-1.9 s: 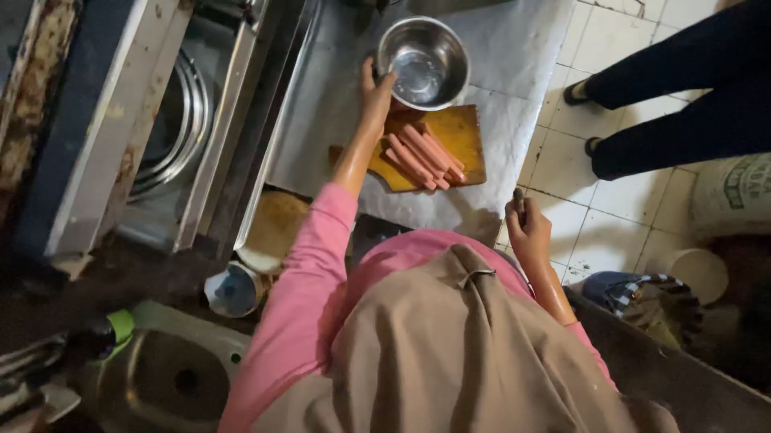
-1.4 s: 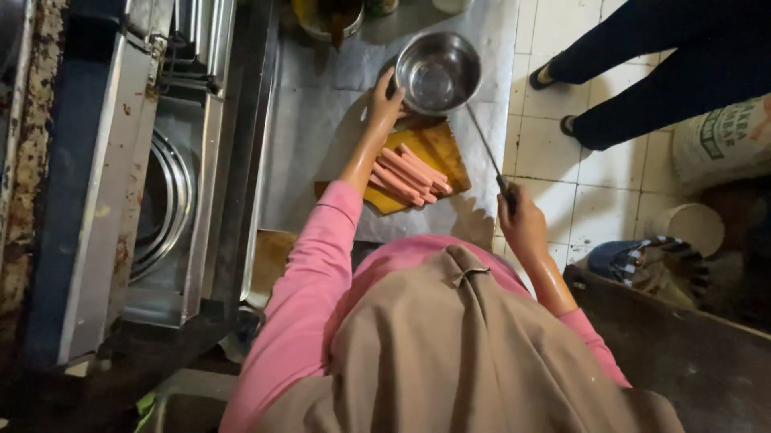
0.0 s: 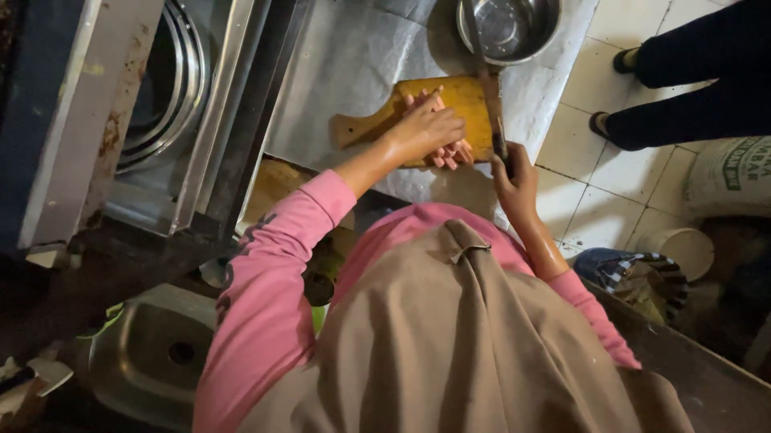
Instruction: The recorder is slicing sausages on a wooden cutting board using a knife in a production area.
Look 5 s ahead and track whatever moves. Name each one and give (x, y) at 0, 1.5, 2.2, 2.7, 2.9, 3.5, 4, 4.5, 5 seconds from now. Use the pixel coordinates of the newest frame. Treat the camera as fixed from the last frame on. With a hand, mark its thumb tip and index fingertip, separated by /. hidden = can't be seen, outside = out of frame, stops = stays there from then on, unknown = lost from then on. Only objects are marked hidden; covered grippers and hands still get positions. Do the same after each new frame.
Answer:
long black-handled knife: (488, 87) (395, 59) (446, 91) (476, 155) (488, 157) (481, 158) (469, 158) (465, 170) (475, 167)
wooden cutting board: (441, 121) (402, 102) (431, 121) (444, 119) stops
bunch of pink sausages: (438, 130) (388, 104) (415, 131) (416, 123) (425, 127) (422, 134) (422, 134) (424, 129) (426, 127)
single pink sausage: hidden hidden hidden (372, 126) (366, 132) (352, 115) (381, 113) (384, 121) (384, 121)
left hand: (451, 138)/(456, 133) (405, 135)/(390, 68) (426, 157)/(411, 100) (464, 144)/(455, 112) (468, 169)/(480, 130) (376, 136)/(357, 105) (394, 132)/(385, 100) (459, 154)/(457, 113) (458, 159)/(458, 119)
right hand: (495, 156)/(499, 149) (421, 113)/(449, 89) (465, 133)/(482, 105) (476, 209)/(480, 190) (485, 214)/(489, 195) (482, 215)/(485, 198) (474, 217)/(476, 198) (467, 221)/(470, 200) (488, 219)/(480, 203)

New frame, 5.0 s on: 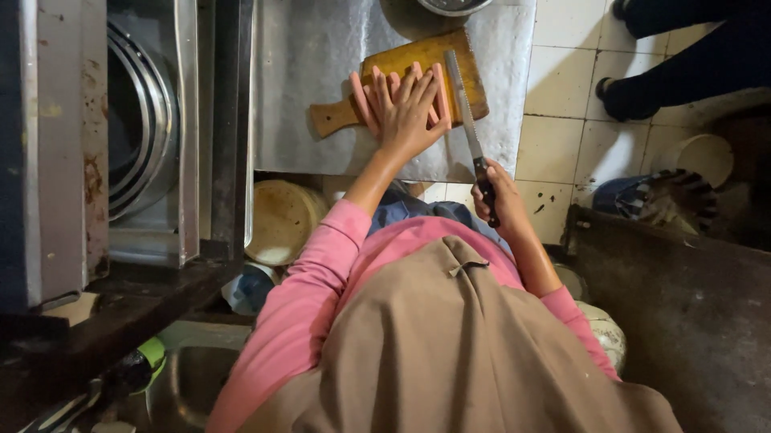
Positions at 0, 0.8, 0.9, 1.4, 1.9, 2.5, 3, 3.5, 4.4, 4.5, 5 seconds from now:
long black-handled knife: (466, 120) (461, 134) (461, 135) (460, 128) (461, 125) (450, 97) (459, 121) (459, 126) (451, 98) (450, 99) (463, 123)
right hand: (493, 169)/(481, 156) (482, 184)/(475, 164) (483, 184)/(477, 164) (481, 178)/(475, 157) (483, 176)/(479, 157) (476, 152)/(470, 129) (480, 170)/(475, 151) (480, 179)/(475, 159) (474, 150)/(468, 130) (473, 148)/(467, 127) (486, 180)/(480, 162)

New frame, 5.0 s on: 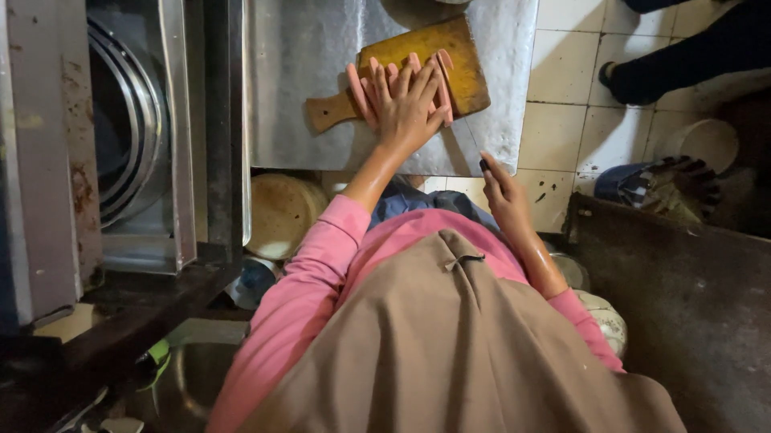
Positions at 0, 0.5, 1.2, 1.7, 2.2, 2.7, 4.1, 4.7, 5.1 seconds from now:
long black-handled knife: (463, 117) (462, 119) (462, 123) (463, 123) (452, 100) (456, 107) (464, 115) (456, 115) (456, 110)
right hand: (486, 176)/(481, 157) (486, 179)/(480, 159) (486, 182)/(480, 160) (486, 180)/(480, 159) (482, 155)/(474, 137) (479, 165)/(472, 146) (488, 176)/(484, 157) stops

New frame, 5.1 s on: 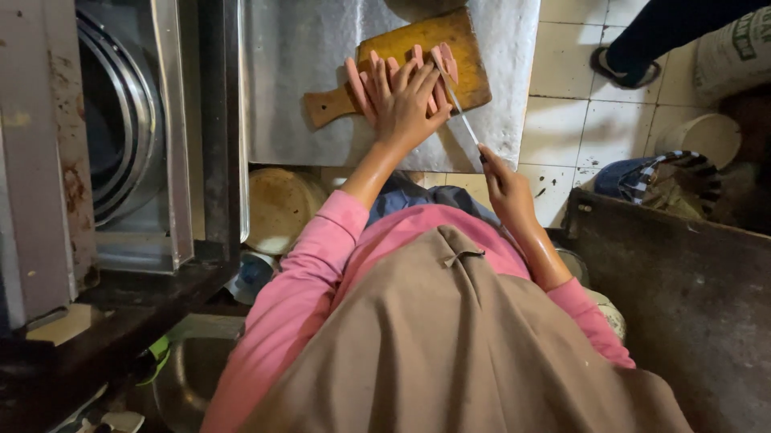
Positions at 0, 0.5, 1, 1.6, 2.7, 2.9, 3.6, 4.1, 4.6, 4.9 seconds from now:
long black-handled knife: (458, 106) (454, 97) (467, 122) (458, 117) (447, 91) (455, 111) (457, 119) (452, 111) (447, 102) (454, 97)
right hand: (488, 173)/(482, 149) (478, 150)/(471, 125) (495, 191)/(492, 169) (481, 181)/(475, 163) (474, 157)/(468, 127) (478, 172)/(474, 145) (479, 180)/(473, 159) (470, 160)/(466, 142) (467, 156)/(461, 128) (477, 151)/(475, 127)

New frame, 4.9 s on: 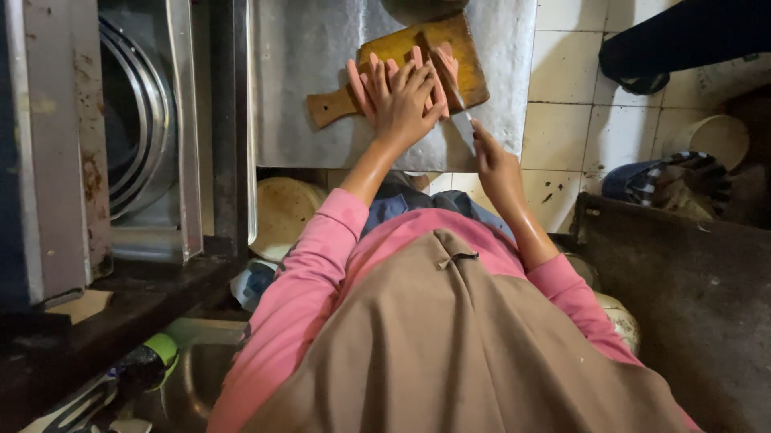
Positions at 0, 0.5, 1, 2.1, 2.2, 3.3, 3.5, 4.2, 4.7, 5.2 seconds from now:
long black-handled knife: (454, 96) (451, 105) (452, 108) (448, 95) (453, 109) (465, 106) (459, 113) (437, 134) (443, 138) (449, 129)
left hand: (440, 98)/(434, 77) (443, 102)/(434, 78) (442, 102)/(434, 82) (442, 99)/(433, 74) (444, 104)/(437, 77) (447, 92)/(441, 70) (444, 96)/(439, 75) (423, 98)/(424, 84) (430, 113)/(427, 86) (426, 112)/(426, 87)
right hand: (478, 148)/(475, 125) (475, 158)/(468, 140) (476, 162)/(468, 147) (472, 152)/(468, 128) (477, 163)/(469, 132) (484, 149)/(477, 136) (475, 148)/(469, 133) (451, 173)/(449, 154) (457, 178)/(452, 158) (461, 169)/(457, 149)

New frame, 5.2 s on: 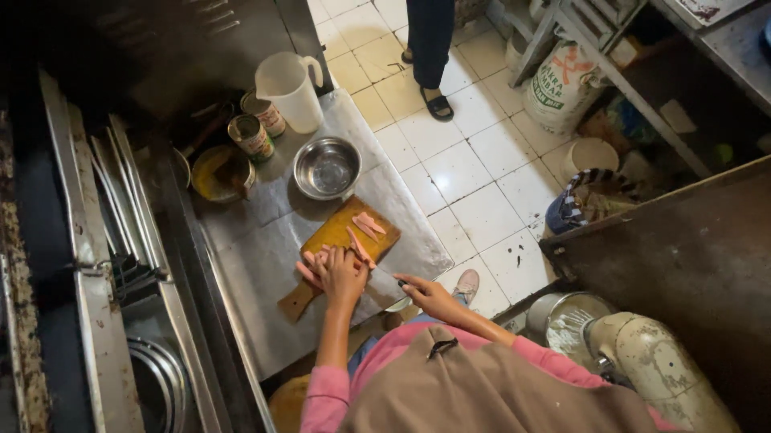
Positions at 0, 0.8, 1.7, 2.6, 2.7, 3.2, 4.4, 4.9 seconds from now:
long black-handled knife: (381, 268) (424, 175) (366, 254) (372, 254) (373, 253) (374, 251) (375, 250) (366, 241)
right hand: (406, 289)/(395, 277) (430, 240)/(415, 241) (404, 281)/(390, 264) (409, 281)/(396, 264) (411, 280)/(398, 263) (416, 284)/(399, 266) (416, 278)/(398, 263) (406, 272)/(391, 256)

